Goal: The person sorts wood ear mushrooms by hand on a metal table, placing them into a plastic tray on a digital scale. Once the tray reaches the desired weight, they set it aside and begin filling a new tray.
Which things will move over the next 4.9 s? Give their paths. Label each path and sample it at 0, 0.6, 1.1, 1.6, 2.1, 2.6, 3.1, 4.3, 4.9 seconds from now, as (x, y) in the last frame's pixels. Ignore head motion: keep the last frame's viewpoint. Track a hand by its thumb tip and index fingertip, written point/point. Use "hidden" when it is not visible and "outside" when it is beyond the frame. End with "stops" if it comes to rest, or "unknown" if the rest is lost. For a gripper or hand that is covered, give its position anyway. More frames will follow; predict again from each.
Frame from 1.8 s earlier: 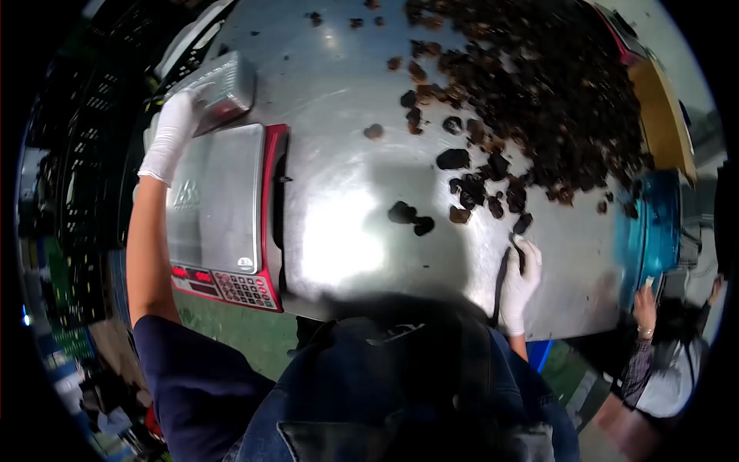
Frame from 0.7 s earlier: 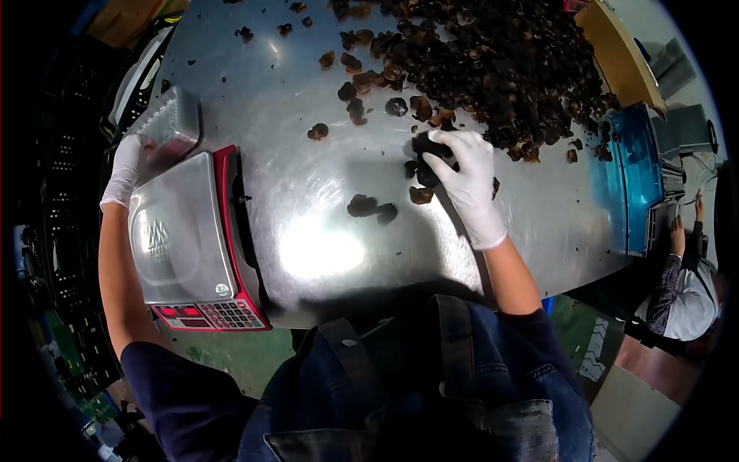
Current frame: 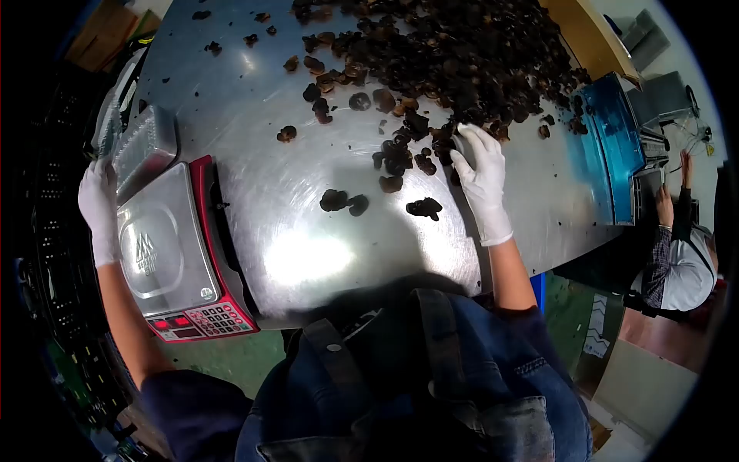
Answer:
clear plastic tray: (110, 150) (153, 251) stops
small handful of wood ear mushrooms: (344, 202) (344, 202) (344, 202) (355, 209) (342, 203) (342, 203) (360, 201) (347, 199) (373, 212)
handful of dark wood ear mushrooms: hidden (435, 218) (462, 205) (445, 219) (455, 209) (457, 230) (457, 230) (449, 229) (436, 232)
left hand: (109, 166)/(107, 162) (277, 250)/(268, 219) (385, 204)/(394, 189) (353, 229)/(362, 206) (414, 204)/(418, 189) (427, 174)/(424, 167) (400, 216)/(399, 198) (446, 163)/(440, 153) (381, 237)/(385, 168)
right hand: (455, 153)/(462, 129) (437, 155)/(444, 139) (464, 210)/(470, 195) (426, 245)/(423, 220) (443, 231)/(468, 190) (474, 134)/(479, 124) (477, 178)/(484, 166) (453, 215)/(477, 178) (418, 252)/(440, 206)

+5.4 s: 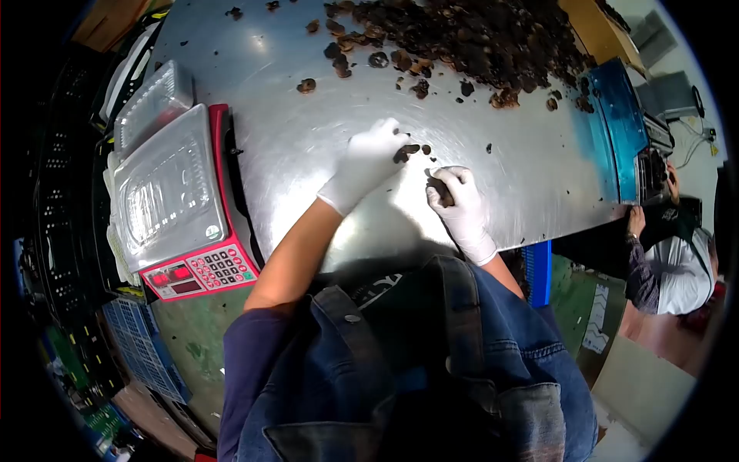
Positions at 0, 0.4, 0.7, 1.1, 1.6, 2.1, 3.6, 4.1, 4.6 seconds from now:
small handful of wood ear mushrooms: (398, 150) (298, 133) (129, 200) (149, 207) stops
handful of dark wood ear mushrooms: (441, 191) (388, 151) (142, 188) (168, 174) stops
left hand: (402, 152)/(404, 140) (296, 137)/(288, 120) (138, 194)/(131, 187) (151, 210)/(127, 185) (117, 206)/(109, 189) (239, 167)/(222, 136) (428, 117)/(419, 78) (535, 261)/(550, 235) (508, 312)/(514, 304)
right hand: (432, 190)/(436, 173) (364, 163)/(361, 145) (143, 203)/(135, 183) (293, 151)/(286, 113) (129, 189)/(130, 164) (330, 57)/(333, 39) (515, 128)/(518, 124) (573, 183)/(576, 179) (567, 186)/(570, 180)

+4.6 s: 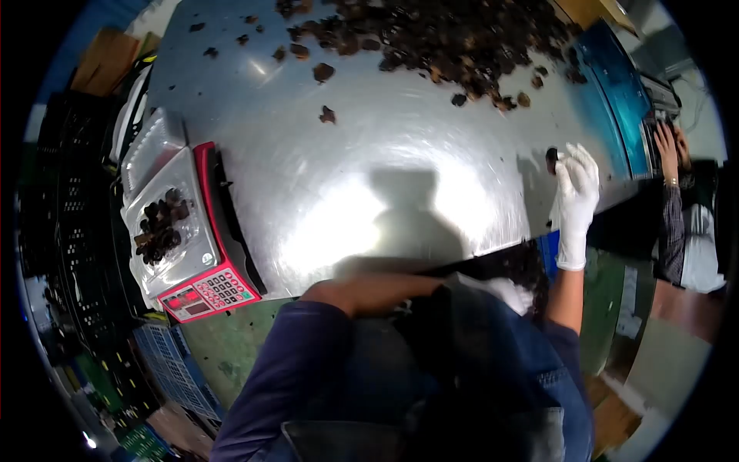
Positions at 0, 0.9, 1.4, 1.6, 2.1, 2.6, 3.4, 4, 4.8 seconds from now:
large handful of wood ear mushrooms: hidden hidden hidden (437, 136) (428, 155) (426, 157) (428, 133) stops
left hand: (514, 313)/(523, 303) (362, 114)/(366, 100) (382, 75)/(376, 67) (382, 117)/(380, 104) (418, 95)/(410, 85) (417, 108)/(432, 89) (325, 149)/(334, 133) (362, 125)/(364, 98) (429, 102)/(420, 95)
right hand: (559, 170)/(561, 162) (433, 89)/(432, 73) (460, 111)/(466, 91) (440, 148)/(437, 126) (487, 95)/(495, 97) (426, 139)/(438, 111) (488, 102)/(500, 85) (473, 134)/(474, 130) (463, 92)/(471, 80)

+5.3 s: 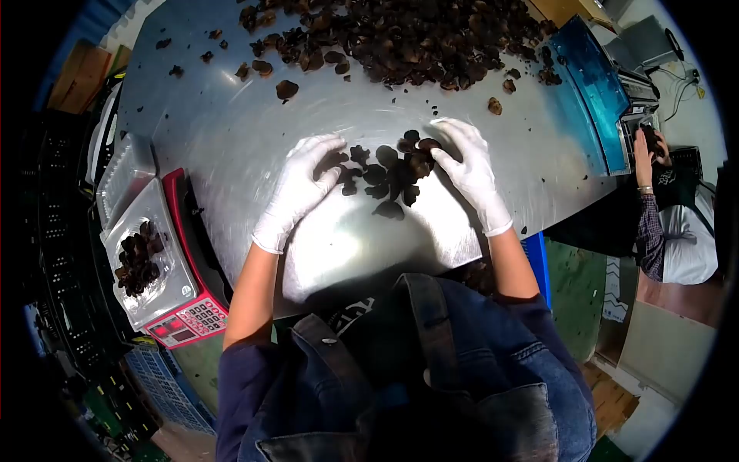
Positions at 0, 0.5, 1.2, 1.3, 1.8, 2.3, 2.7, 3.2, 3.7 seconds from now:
large handful of wood ear mushrooms: (390, 171) (374, 189) (400, 161) (397, 161) (148, 197) (131, 260) (135, 257) (141, 248) (141, 248)
left hand: (331, 172)/(341, 144) (378, 210)/(379, 144) (309, 166)/(310, 164) (239, 191)/(239, 188) (119, 271)/(115, 266) (129, 274)/(103, 265) (132, 270)/(107, 267) (158, 280)/(111, 274) (179, 289)/(129, 285)
right hand: (429, 155)/(435, 127) (389, 216)/(393, 151) (416, 152)/(413, 143) (411, 149)/(408, 138) (165, 196)/(161, 166) (152, 258)/(123, 232) (145, 248)/(121, 223) (150, 243)/(134, 221) (158, 212)/(153, 196)

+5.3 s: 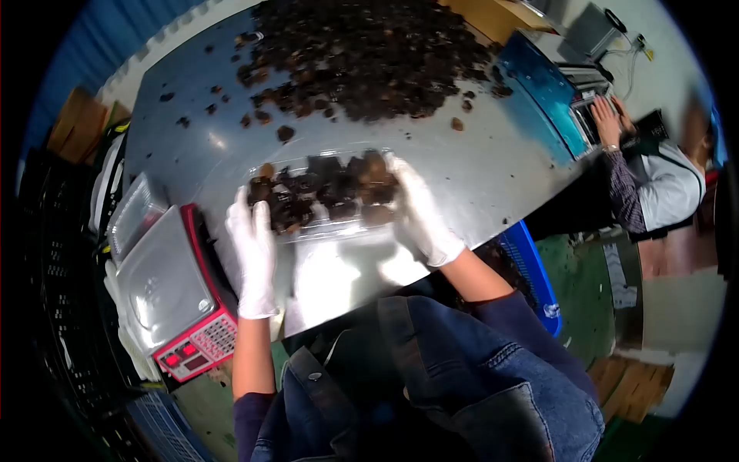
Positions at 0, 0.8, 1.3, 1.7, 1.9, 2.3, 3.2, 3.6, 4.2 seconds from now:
clear plastic tray: (323, 194) hidden hidden hidden hidden (531, 167) stops
large handful of wood ear mushrooms: (341, 187) hidden hidden hidden hidden (531, 164) stops
loose cluster of wood ear mushrooms: hidden hidden hidden hidden hidden hidden (338, 164) (338, 190) (340, 208)
left hand: (262, 205)/(245, 188) (445, 190)/(435, 186) (349, 279)/(348, 271) (333, 285)/(331, 278) (332, 268)/(331, 254) (371, 172)/(355, 137) (304, 165)/(293, 144) (283, 182)/(262, 169) (278, 186)/(269, 175)
right hand: (398, 159)/(374, 160) (457, 162)/(452, 149) (368, 175)/(372, 150) (468, 216)/(483, 195) (504, 232)/(522, 214) (378, 160)/(378, 135) (326, 166)/(318, 142) (378, 84)/(390, 72) (360, 191)/(364, 153)

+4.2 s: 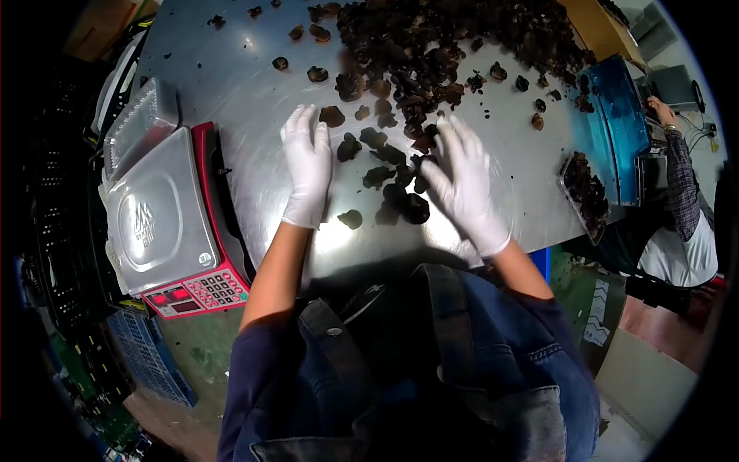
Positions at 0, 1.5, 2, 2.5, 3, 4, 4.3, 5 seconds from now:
loose cluster of wood ear mushrooms: (390, 173) (378, 204) (394, 206) (380, 200) (372, 198) (373, 179) stops
left hand: (322, 126)/(313, 109) (321, 209)/(315, 189) (350, 179)/(349, 170) (325, 172)/(319, 149) (325, 160)/(327, 148) (331, 113)/(324, 115) (330, 171)/(320, 166) (323, 229)/(304, 201)
right hand: (424, 167)/(444, 125) (463, 194)/(469, 193) (419, 223)/(414, 204) (501, 251)/(498, 237) (403, 174)/(402, 157) (429, 79)/(438, 66) (438, 97)/(445, 96) (413, 145)/(415, 132)

